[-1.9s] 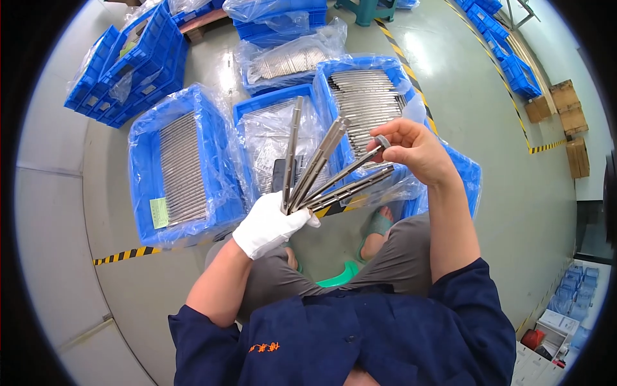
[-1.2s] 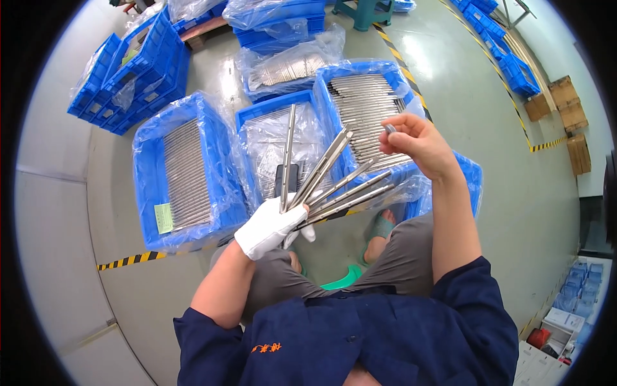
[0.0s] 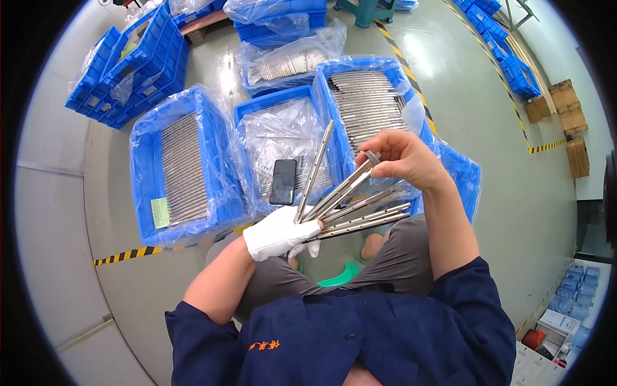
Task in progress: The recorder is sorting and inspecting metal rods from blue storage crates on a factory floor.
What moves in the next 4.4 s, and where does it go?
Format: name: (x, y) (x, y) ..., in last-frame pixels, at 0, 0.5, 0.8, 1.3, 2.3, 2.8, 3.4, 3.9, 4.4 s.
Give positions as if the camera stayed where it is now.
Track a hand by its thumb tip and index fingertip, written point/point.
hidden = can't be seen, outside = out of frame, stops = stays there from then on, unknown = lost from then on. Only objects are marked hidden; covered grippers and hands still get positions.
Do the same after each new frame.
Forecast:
small metal ring gauge: (372, 158) (380, 151) (369, 162) hidden hidden hidden (374, 125) (368, 129) (387, 143)
bundle of steel rods: (335, 201) (352, 230) (353, 226) (301, 179) (349, 162) (300, 152) (308, 157) (308, 158) (320, 171)
left hand: (325, 225)/(318, 235) (337, 255)/(332, 256) (341, 252)/(329, 258) (320, 195)/(324, 199) (335, 183)/(360, 200) (304, 184)/(308, 190) (310, 190)/(311, 199) (309, 192)/(309, 200) (308, 204)/(310, 207)
right hand: (374, 172)/(366, 147) (385, 163)/(368, 142) (373, 179)/(361, 157) (353, 155)/(350, 149) (329, 165)/(329, 169) (345, 178)/(325, 164) (373, 130)/(363, 111) (368, 140)/(361, 119) (387, 159)/(376, 131)

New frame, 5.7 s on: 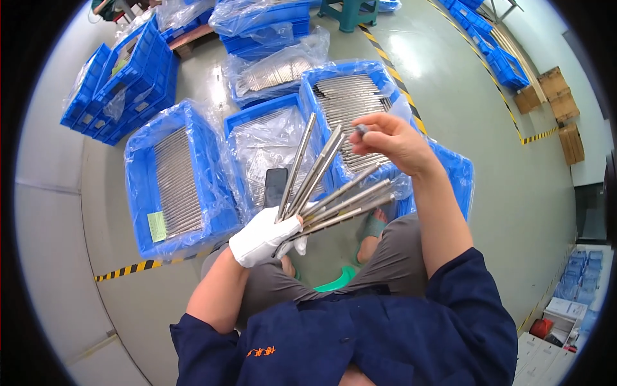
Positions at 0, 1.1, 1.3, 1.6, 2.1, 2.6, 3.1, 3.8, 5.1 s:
small metal ring gauge: (362, 130) (365, 151) (372, 148) (365, 145) (378, 141) (396, 110) (383, 118) (376, 123) (451, 123)
bundle of steel rods: (318, 191) (332, 203) (333, 203) (345, 215) (343, 216) (150, 180) (191, 222) (196, 216) hidden
left hand: (304, 214)/(312, 212) (317, 230)/(317, 243) (318, 231)/(313, 247) (330, 240)/(320, 255) (334, 241)/(329, 249) (176, 205)/(178, 201) (163, 225)/(166, 223) (194, 206)/(192, 196) (174, 165)/(169, 155)
right hand: (367, 135)/(357, 123) (369, 165)/(356, 141) (373, 158)/(360, 138) (369, 155)/(354, 140) (384, 144)/(371, 129) (400, 108)/(388, 100) (388, 114)/(377, 108) (381, 118)/(371, 111) (456, 126)/(444, 110)

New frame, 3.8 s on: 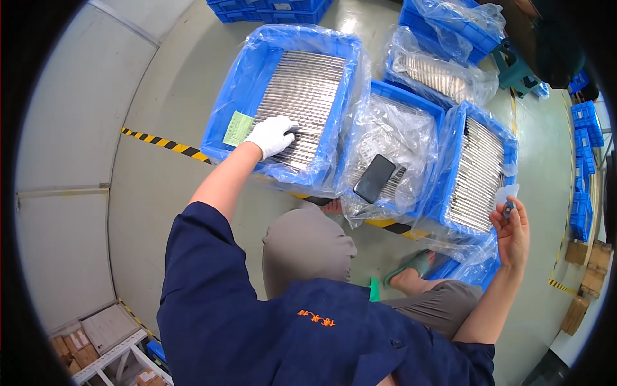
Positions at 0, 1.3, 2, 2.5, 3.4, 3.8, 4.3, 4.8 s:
small metal ring gauge: (508, 207) (551, 259) (502, 279) (501, 278) (501, 280) (504, 275) hidden hidden
bundle of steel rods: hidden hidden hidden (479, 159) (483, 163) (480, 147) (416, 295) (388, 298)
left hand: (292, 138)/(295, 126) (308, 88)/(305, 73) (454, 153)/(463, 138) (463, 148)/(475, 140) (474, 152)/(471, 148) (472, 133)/(470, 132) (432, 252)/(442, 252) (450, 255)/(452, 270)
right hand: (515, 209)/(509, 195) (552, 264)/(554, 247) (497, 288)/(503, 268) (496, 289)/(503, 268) (499, 290)/(502, 270) (502, 272)/(500, 263) (417, 283)/(393, 270) (370, 296)/(365, 299)

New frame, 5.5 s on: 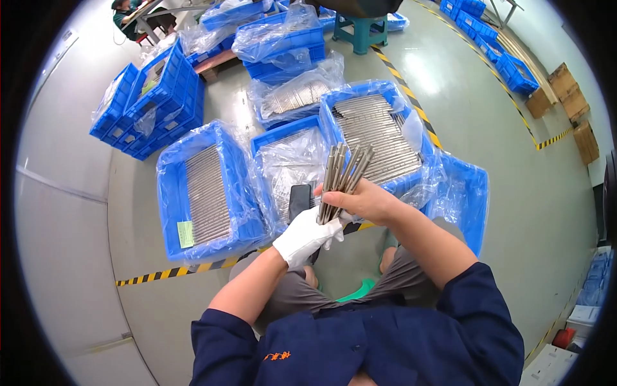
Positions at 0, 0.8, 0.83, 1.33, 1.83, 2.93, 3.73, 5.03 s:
small metal ring gauge: hidden hidden hidden hidden hidden hidden (370, 143) (371, 162)
bundle of steel rods: (337, 191) (324, 191) (321, 190) (324, 202) (354, 263) (315, 179) (311, 182) (314, 188)
left hand: (344, 221)/(345, 227) (334, 207)/(336, 210) (334, 204)/(335, 209) (338, 204)/(348, 206) (367, 286)/(377, 285) (319, 197)/(329, 204) (322, 207)/(325, 210) (314, 216)/(320, 223)
right hand: (325, 197)/(316, 192) (436, 87)/(429, 86) (433, 94)/(427, 93) (350, 226)/(338, 219) (342, 255)/(344, 259) (361, 176)/(353, 171) (372, 143)/(360, 131) (373, 176)/(364, 152)

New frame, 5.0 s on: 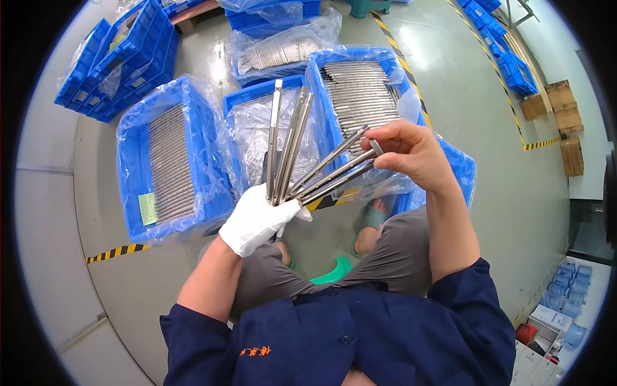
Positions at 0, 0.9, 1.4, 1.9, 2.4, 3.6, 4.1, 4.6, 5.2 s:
small metal ring gauge: (376, 148) (376, 139) (375, 142) (388, 137) (370, 161) hidden hidden hidden hidden
bundle of steel rods: (299, 169) (312, 174) (322, 194) (324, 196) (330, 202) (297, 176) (295, 220) (324, 167) (295, 162)
left hand: (297, 204)/(303, 211) (301, 210)/(302, 214) (311, 220)/(305, 231) (312, 223)/(300, 238) (316, 230)/(304, 243) (315, 198)/(319, 204) (277, 215)/(307, 225) (273, 187)/(299, 179) (308, 199)/(316, 192)
right hand: (376, 164)/(369, 133) (371, 153)/(365, 132) (377, 145)/(364, 130) (380, 153)/(372, 133) (375, 172)/(367, 149) (369, 138)/(359, 129) (302, 212)/(309, 209) (302, 184)/(303, 186) (339, 137)/(329, 132)

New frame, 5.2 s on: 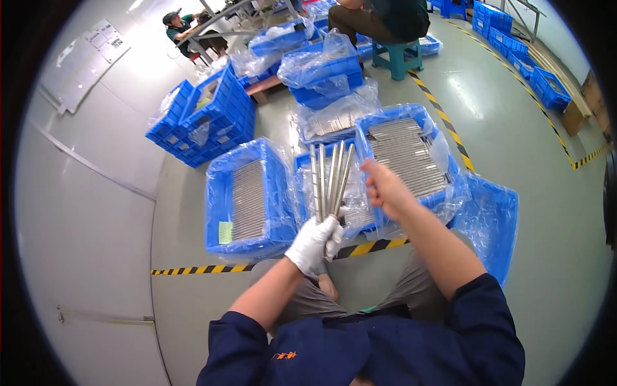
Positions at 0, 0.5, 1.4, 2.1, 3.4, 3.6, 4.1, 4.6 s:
small metal ring gauge: hidden (405, 158) (391, 168) (394, 178) (389, 182) (390, 180) stops
bundle of steel rods: (330, 191) (352, 185) (341, 190) (349, 202) (355, 210) (345, 206) (361, 222) (362, 223)
left hand: (336, 215)/(347, 216) (352, 207)/(353, 216) (335, 216)/(337, 224) (337, 227)/(337, 232) (343, 232)/(345, 234) (338, 223)/(348, 218) (346, 239)/(341, 252) (349, 240)/(343, 254)
right hand: (361, 174)/(359, 174) (396, 166)/(387, 155) (392, 178)/(384, 161) (396, 192)/(390, 170) (388, 190)/(385, 176) (390, 187)/(387, 175) (389, 185)/(382, 173) (393, 183)/(387, 169)

